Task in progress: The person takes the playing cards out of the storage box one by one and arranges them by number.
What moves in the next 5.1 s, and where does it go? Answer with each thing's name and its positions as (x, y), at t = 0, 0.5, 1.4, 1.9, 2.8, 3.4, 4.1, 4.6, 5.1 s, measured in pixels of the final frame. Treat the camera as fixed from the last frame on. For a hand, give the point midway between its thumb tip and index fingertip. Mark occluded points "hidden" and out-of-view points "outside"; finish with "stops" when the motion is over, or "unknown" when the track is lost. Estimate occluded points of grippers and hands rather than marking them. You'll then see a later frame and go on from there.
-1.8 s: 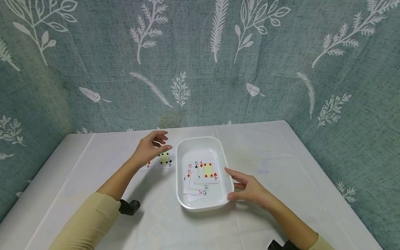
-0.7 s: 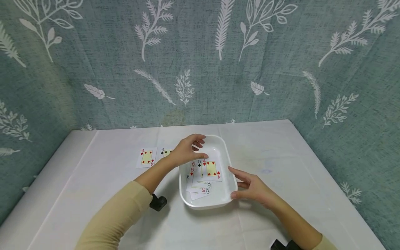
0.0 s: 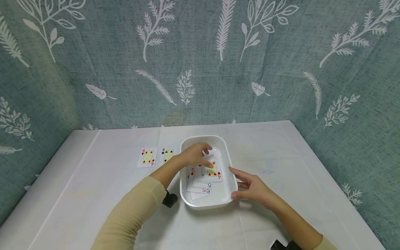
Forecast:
four of hearts playing card: (212, 170) (213, 168) (215, 161) (214, 160) (203, 151) (185, 145) (168, 146) (153, 147) (138, 151)
left hand: (208, 157) (208, 163) (210, 155) (210, 152) (198, 143) (179, 137) (162, 139) (147, 140) (132, 142)

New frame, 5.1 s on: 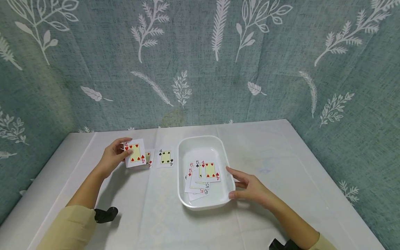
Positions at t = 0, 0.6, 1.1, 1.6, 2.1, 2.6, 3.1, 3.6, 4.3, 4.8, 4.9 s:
four of hearts playing card: (135, 153) (123, 158) stops
left hand: (128, 144) (117, 147) (117, 151) (118, 152) (117, 154) (118, 153) (125, 148) (140, 144) (166, 143) (183, 146) (186, 146)

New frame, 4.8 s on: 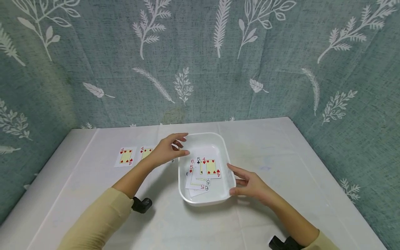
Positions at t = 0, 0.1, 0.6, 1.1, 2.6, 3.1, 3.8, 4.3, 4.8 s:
four of hearts playing card: (211, 167) (211, 167) (211, 167) (211, 167) (211, 167) (213, 168) (213, 166) (205, 158) (194, 155)
left hand: (184, 143) (187, 143) (201, 148) (206, 156) (204, 163) (206, 162) (207, 157) (198, 149) (187, 146)

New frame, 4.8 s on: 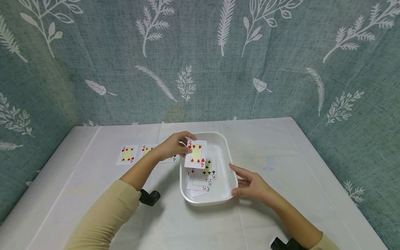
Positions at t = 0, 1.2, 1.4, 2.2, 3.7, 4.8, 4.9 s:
four of hearts playing card: (196, 154) (157, 158) (149, 157) (121, 154) (106, 154) stops
left hand: (189, 145) (152, 149) (143, 149) (116, 143) (100, 148) (97, 153) (97, 152)

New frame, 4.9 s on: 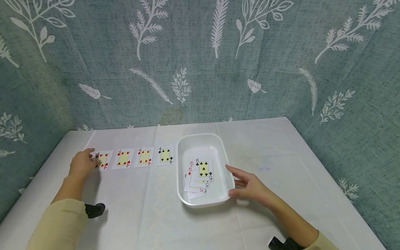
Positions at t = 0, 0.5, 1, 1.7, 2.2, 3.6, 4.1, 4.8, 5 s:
five of clubs playing card: (204, 169) (204, 169) (204, 169) (204, 169) (204, 169) (203, 169) (204, 171) (204, 155) (203, 152)
left hand: (92, 156) (104, 146) (123, 140) (156, 138) (182, 143) (198, 165) (199, 164) (197, 147) (195, 145)

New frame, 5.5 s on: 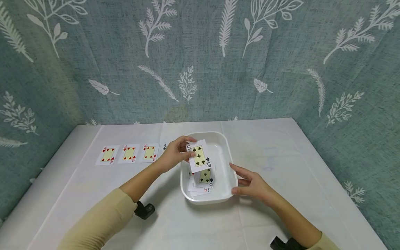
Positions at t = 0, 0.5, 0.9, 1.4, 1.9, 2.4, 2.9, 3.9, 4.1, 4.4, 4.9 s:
five of clubs playing card: (198, 156) (187, 167) (173, 172) (164, 180) (166, 179) stops
left hand: (192, 147) (180, 158) (166, 163) (159, 172) (161, 172) (162, 170) (161, 171) (178, 156) (181, 153) (190, 153) (202, 158)

